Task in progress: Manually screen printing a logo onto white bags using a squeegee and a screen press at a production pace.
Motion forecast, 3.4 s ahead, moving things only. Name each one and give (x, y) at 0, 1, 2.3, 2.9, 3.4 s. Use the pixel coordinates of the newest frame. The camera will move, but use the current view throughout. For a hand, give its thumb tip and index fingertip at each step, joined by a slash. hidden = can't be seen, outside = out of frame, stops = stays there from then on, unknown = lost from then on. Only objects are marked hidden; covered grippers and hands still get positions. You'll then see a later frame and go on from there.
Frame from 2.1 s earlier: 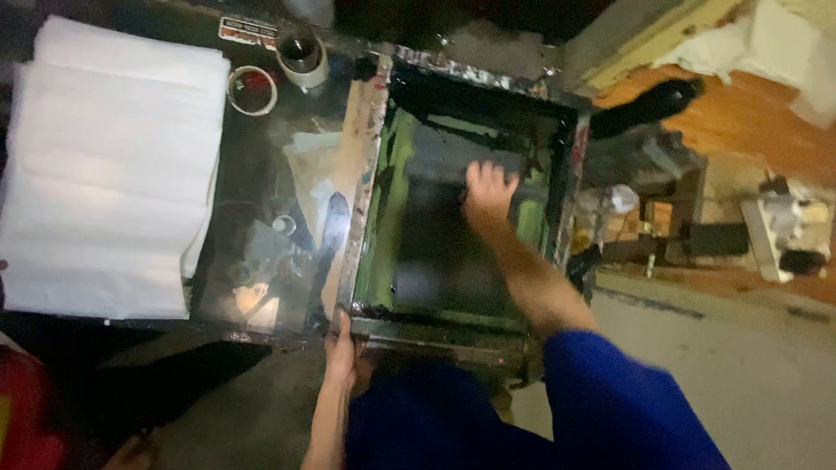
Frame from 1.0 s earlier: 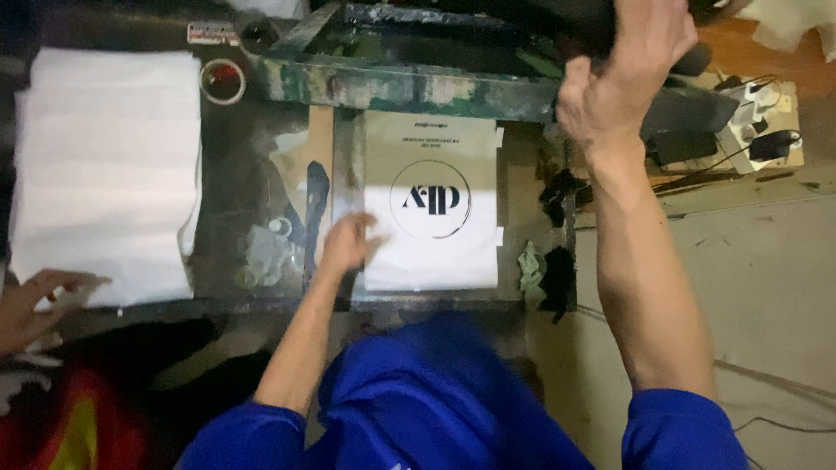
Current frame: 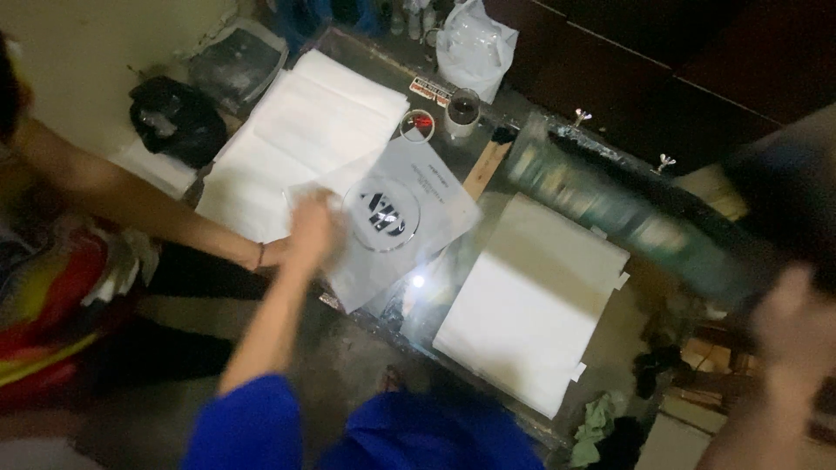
black squeegee: (790, 202) (563, 269) (567, 334) (821, 208) outside
hinged printing screen frame: (627, 215) (555, 261) (566, 268) (701, 226) (684, 172)
white plastic bag: (529, 303) hidden hidden (535, 304) (425, 270)
left hand: (342, 213)/(331, 197) (439, 337)/(430, 314) (447, 337)/(428, 319) (469, 330)/(458, 326) (354, 270)/(341, 263)
right hand: (798, 266)/(821, 283) (564, 281)/(571, 253) (552, 348)/(560, 321) (808, 251)/outside outside

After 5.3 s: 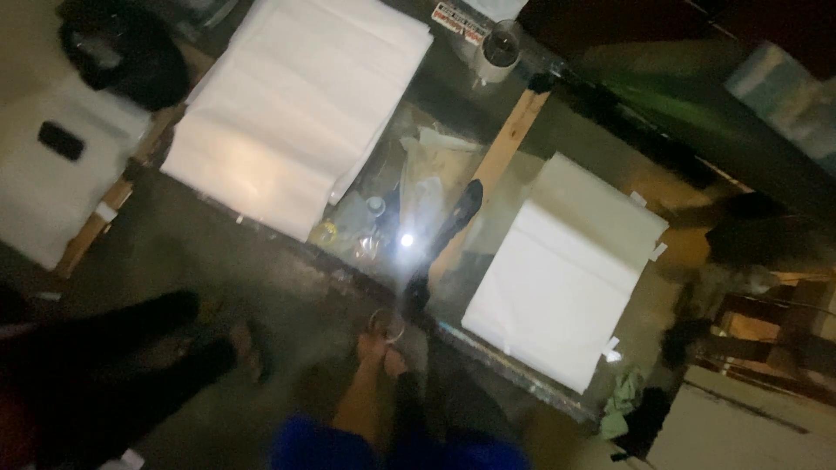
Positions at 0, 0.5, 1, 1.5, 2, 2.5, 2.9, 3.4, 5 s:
black squeegee: hidden hidden hidden (676, 375) (671, 163) (572, 298) (557, 329) (645, 181) outside
hinged printing screen frame: hidden hidden hidden (664, 281) (585, 251) (594, 251) (595, 244) (593, 241) outside
white plastic bag: (564, 272) (564, 272) (564, 272) (564, 272) hidden hidden hidden hidden (399, 186)
left hand: (396, 337)/(380, 319) (438, 270)/(425, 277) (341, 372)/(339, 383) (495, 332)/(472, 296) (462, 335)/(437, 299) (466, 332)/(448, 302) (468, 332)/(441, 309) (467, 323)/(451, 301) (314, 156)/(323, 131)

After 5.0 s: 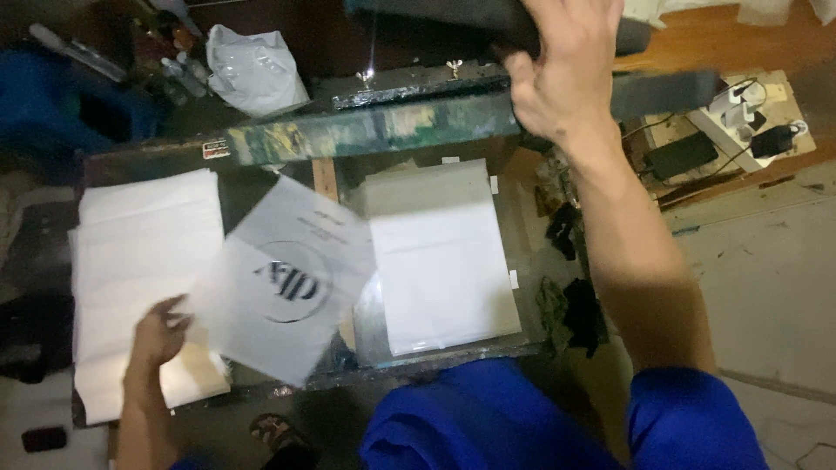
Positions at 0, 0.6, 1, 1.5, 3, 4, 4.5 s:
black squeegee: (496, 23) (456, 226) (437, 120) (461, 277) (497, 104) (483, 95) (476, 56)
hinged printing screen frame: (438, 111) (441, 228) (441, 217) (435, 215) (426, 149) (428, 152) (411, 129)
white plastic bag: (285, 278) (252, 295) hidden hidden hidden hidden hidden
white plastic bag: (441, 258) hidden hidden hidden (431, 280) (252, 280) hidden
white plastic bag: hidden hidden hidden hidden hidden (419, 283) (402, 271)
left hand: (192, 316)/(188, 293) (390, 355)/(369, 339) (394, 342)/(365, 335) (391, 353)/(362, 339) (399, 331)/(387, 309) (309, 315)/(304, 304) (400, 311)/(386, 292)
right hand: (512, 63)/outside (460, 236)/(451, 213) (437, 138)/(431, 111) (463, 296)/(457, 266) (514, 143)/(515, 87) (499, 126)/(503, 73) (493, 90)/(496, 41)

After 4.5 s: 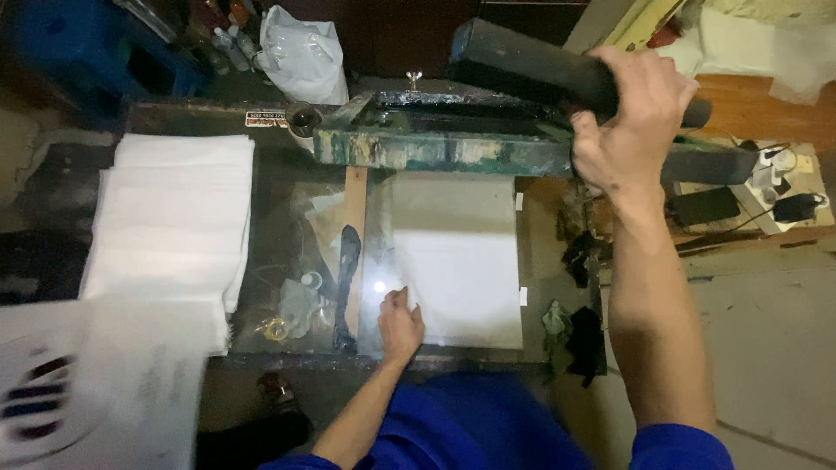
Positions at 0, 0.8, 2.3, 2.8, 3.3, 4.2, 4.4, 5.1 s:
black squeegee: (568, 74) (579, 61) (580, 60) (481, 279) (463, 148) (469, 187) (464, 162) (533, 208)
hinged printing screen frame: (490, 131) (498, 123) (503, 124) (469, 226) (462, 224) (458, 217) (457, 219) (488, 192)
white plastic bag: (455, 261) (461, 257) (467, 253) hidden hidden hidden hidden (457, 296)
left hand: (416, 309)/(405, 288) (428, 313)/(421, 289) (414, 292)/(390, 279) (391, 348)/(376, 327) (391, 341)/(369, 328) (394, 342)/(363, 325) (385, 342)/(367, 320) (398, 275)/(386, 259)
right hand: (578, 108)/(589, 65) (577, 93)/(596, 31) (577, 94)/(611, 32) (497, 284)/(486, 260) (463, 170)/(463, 139) (474, 195)/(468, 176) (466, 186)/(466, 156) (545, 225)/(558, 194)

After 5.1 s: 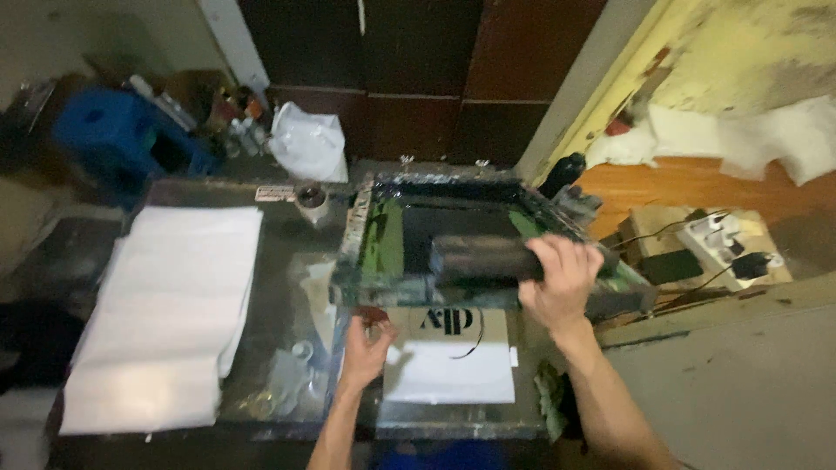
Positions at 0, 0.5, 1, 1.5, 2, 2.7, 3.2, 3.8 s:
black squeegee: (512, 258) (525, 191) (538, 118) (467, 323) (448, 246) (450, 333) (450, 271) (528, 212)
hinged printing screen frame: (473, 245) (474, 203) (475, 158) (450, 282) (441, 283) (438, 275) (435, 282) (469, 241)
white plastic bag: (449, 350) (459, 306) (299, 308) hidden hidden hidden hidden hidden
left hand: (393, 330)/(382, 315) (414, 368)/(408, 368) (202, 340)/(195, 336) (384, 400)/(371, 387) (378, 395)/(363, 381) (381, 397)/(348, 389) (376, 402)/(358, 394) (400, 393)/(386, 371)

